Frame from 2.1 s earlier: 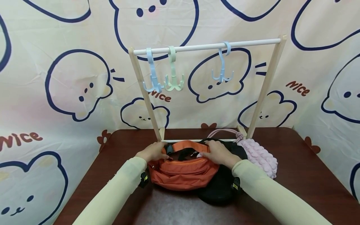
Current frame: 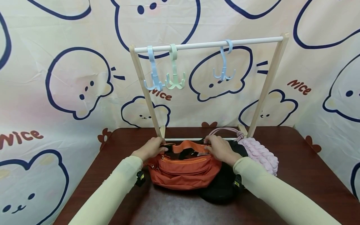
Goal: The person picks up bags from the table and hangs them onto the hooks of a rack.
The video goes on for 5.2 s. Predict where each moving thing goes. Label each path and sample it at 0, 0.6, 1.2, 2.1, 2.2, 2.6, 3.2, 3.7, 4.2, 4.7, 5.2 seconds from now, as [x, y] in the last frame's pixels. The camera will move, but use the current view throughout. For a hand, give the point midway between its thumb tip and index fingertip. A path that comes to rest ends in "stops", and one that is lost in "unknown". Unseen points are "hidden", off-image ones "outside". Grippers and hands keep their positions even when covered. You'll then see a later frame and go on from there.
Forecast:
orange waist bag: [184, 170] [184, 171] [183, 173] [184, 177] [184, 177] [184, 178] [184, 179] [184, 179] [184, 179] [184, 179] [183, 176]
left hand: [163, 149] [161, 146] [160, 146] [158, 152] [158, 152] [158, 153] [157, 153] [156, 151] [155, 147] [155, 144] [153, 141]
right hand: [200, 145] [201, 146] [201, 147] [202, 152] [202, 152] [202, 153] [202, 155] [203, 154] [204, 152] [203, 151] [202, 149]

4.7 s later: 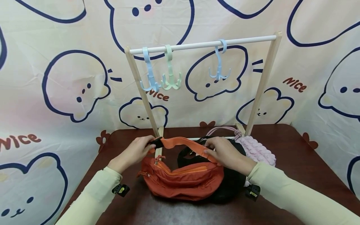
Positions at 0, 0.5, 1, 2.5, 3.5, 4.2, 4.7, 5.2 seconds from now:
orange waist bag: [182, 179] [181, 175] [180, 172] [177, 163] [174, 158] [171, 154] [169, 151] [167, 148]
left hand: [153, 144] [151, 141] [150, 138] [147, 127] [142, 123] [137, 115] [136, 110] [133, 106]
right hand: [200, 151] [199, 148] [198, 145] [196, 137] [193, 130] [189, 126] [188, 123] [186, 121]

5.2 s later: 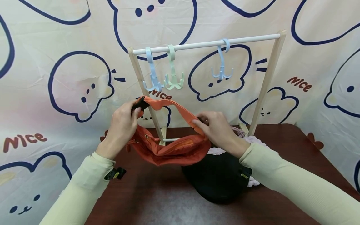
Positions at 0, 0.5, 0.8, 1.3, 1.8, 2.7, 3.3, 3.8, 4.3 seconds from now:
orange waist bag: [170, 148] [167, 145] [166, 144] [163, 141] [160, 137] [157, 134] [158, 133] [159, 136] [161, 137]
left hand: [136, 106] [133, 102] [132, 100] [129, 97] [125, 92] [123, 87] [127, 89] [131, 92] [135, 96]
right hand: [189, 121] [186, 115] [184, 112] [181, 108] [177, 103] [172, 98] [171, 98] [173, 104] [173, 108]

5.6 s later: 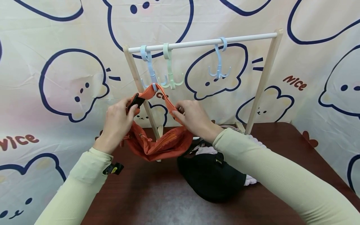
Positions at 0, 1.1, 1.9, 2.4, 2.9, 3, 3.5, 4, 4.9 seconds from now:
orange waist bag: [158, 140] [160, 141] [160, 140] [161, 139] [163, 138] [163, 138] [164, 137] [165, 136] [166, 132]
left hand: [132, 102] [136, 105] [141, 108] [142, 109] [142, 109] [142, 109] [140, 110] [139, 112] [143, 114]
right hand: [169, 113] [164, 116] [164, 118] [165, 118] [165, 117] [166, 118] [167, 118] [171, 118] [181, 122]

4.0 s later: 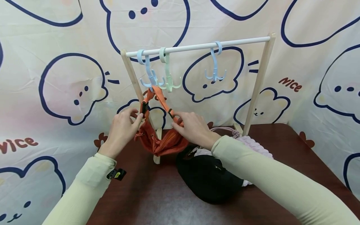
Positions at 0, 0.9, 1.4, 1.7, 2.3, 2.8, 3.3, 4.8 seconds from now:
left hand: [138, 114] [142, 116] [146, 119] [147, 120] [152, 124] [156, 129] [161, 135] [178, 147]
right hand: [168, 119] [179, 123] [185, 127] [189, 129] [194, 136] [196, 143] [200, 146] [213, 149]

